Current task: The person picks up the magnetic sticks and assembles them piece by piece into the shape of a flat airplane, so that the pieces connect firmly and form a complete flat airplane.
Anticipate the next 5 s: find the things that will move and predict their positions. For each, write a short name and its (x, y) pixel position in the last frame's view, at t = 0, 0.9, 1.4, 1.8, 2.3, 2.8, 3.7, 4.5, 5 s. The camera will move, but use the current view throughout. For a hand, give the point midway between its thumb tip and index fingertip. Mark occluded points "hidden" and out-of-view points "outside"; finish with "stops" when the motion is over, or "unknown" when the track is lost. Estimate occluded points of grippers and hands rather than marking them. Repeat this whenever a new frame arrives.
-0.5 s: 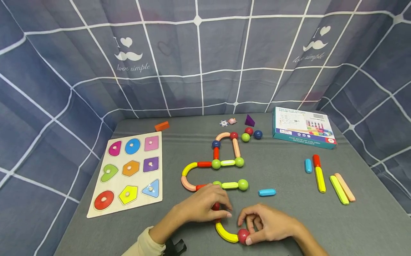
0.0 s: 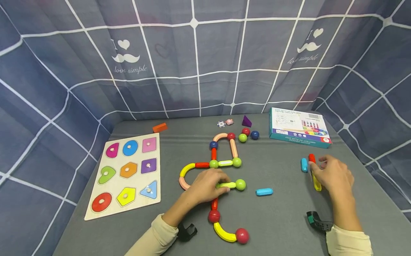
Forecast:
large red magnetic ball: (242, 236) (242, 236) (242, 236) (242, 236) (242, 236) (242, 236) (242, 227) stops
long yellow magnetic stick: (316, 181) (309, 177) (309, 179) (266, 193) (245, 205) (245, 204) (239, 204) stops
left hand: (229, 189) (227, 190) (227, 190) (227, 190) (227, 189) (230, 229) (228, 236) (223, 188) (222, 188)
right hand: (315, 163) (317, 161) (314, 171) (265, 182) (244, 196) (245, 196) (242, 200) (274, 182) (335, 181)

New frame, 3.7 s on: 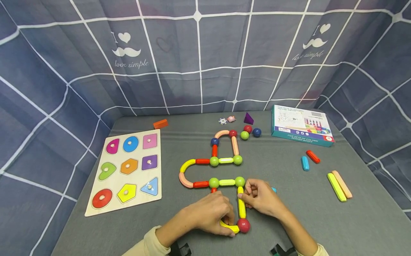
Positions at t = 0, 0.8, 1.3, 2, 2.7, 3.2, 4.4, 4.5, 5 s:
long lime green magnetic stick: (336, 187) (336, 187) (334, 180) (258, 164) (251, 166) stops
long peach magnetic stick: (342, 184) (342, 184) (342, 184) (342, 184) (342, 184) (342, 184) (346, 180) (339, 176) (260, 166)
left hand: (230, 234) (225, 186) (224, 186) (224, 187) stops
right hand: (244, 198) (276, 180) (338, 181) (257, 166) (247, 167) (249, 169) (346, 175) (340, 169) (264, 159)

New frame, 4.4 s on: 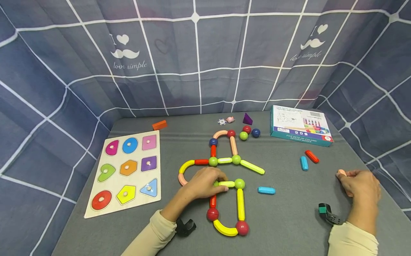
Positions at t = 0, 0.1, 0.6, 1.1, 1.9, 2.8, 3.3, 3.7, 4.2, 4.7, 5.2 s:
long peach magnetic stick: (345, 180) (338, 176) (259, 167) (251, 174) (256, 180) stops
dark blue magnetic ball: (256, 133) (256, 133) (256, 133) (256, 133) (256, 133) (256, 133) (256, 133) (256, 133) (256, 133) (268, 155) (270, 167)
left hand: (226, 189) (227, 188) (227, 188) (226, 188) (247, 181) (248, 187) (257, 166) (251, 168) (251, 167) stops
right hand: (345, 175) (339, 169) (264, 159) (258, 167) (262, 177) (263, 173) (263, 170) (265, 150) (254, 133) (266, 156) (269, 169)

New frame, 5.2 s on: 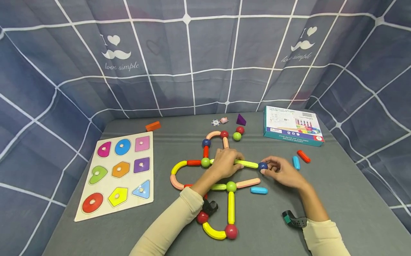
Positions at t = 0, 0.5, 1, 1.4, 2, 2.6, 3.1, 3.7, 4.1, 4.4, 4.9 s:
multicolored magnetic stick assembly: (205, 176) (205, 176) (205, 176) (204, 176) (201, 175) (201, 176) (201, 176) (199, 176) stops
long peach magnetic stick: (248, 183) (249, 185) (249, 182) (248, 179) (243, 178) stops
dark blue magnetic ball: (263, 167) (263, 168) (263, 168) (261, 173) (257, 171) stops
short light blue magnetic stick: (296, 163) (296, 163) (296, 163) (296, 163) (296, 163) (298, 163) (285, 162) (265, 163) (264, 164) stops
left hand: (244, 165) (245, 190) (242, 189) (241, 185) (245, 175) (247, 169) (247, 169) (245, 169) stops
right hand: (262, 169) (262, 170) (262, 171) (260, 176) (256, 174) (291, 159) (285, 164) (266, 161) (266, 161) (297, 154) (304, 161)

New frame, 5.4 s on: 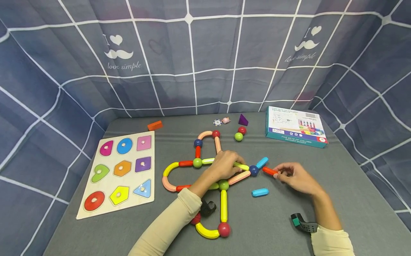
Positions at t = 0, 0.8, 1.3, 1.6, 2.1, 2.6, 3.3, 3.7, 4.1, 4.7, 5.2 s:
short red magnetic stick: (270, 172) (264, 175) (257, 174) stops
dark blue magnetic ball: (254, 171) (252, 170) (246, 167) stops
short light blue magnetic stick: (262, 163) (260, 163) (255, 161) stops
small red magnetic ball: (241, 131) (241, 131) (241, 131) (241, 131) (241, 131) (241, 131) (257, 143) (267, 154) (264, 156) stops
right hand: (275, 176) (269, 179) (260, 179) (260, 178) (260, 165) (245, 131) (254, 143) (266, 153) (262, 156) (247, 138) (239, 139)

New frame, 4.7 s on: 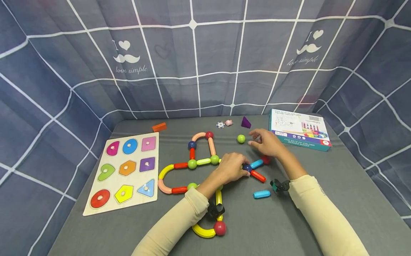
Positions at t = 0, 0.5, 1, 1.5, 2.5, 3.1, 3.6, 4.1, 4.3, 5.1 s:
green magnetic ball: (241, 139) (243, 141) (260, 151) (272, 177) hidden hidden (270, 180) stops
short light blue magnetic stick: (261, 194) (261, 194) (261, 194) (261, 194) (261, 194) (265, 181) (270, 167) (269, 169) stops
left hand: (250, 171) (250, 171) (250, 170) (251, 170) (250, 170) (250, 170) (250, 170) (250, 170) (250, 170) (246, 163)
right hand: (249, 140) (241, 141) (258, 153) (272, 179) (259, 199) (266, 187) (270, 169) stops

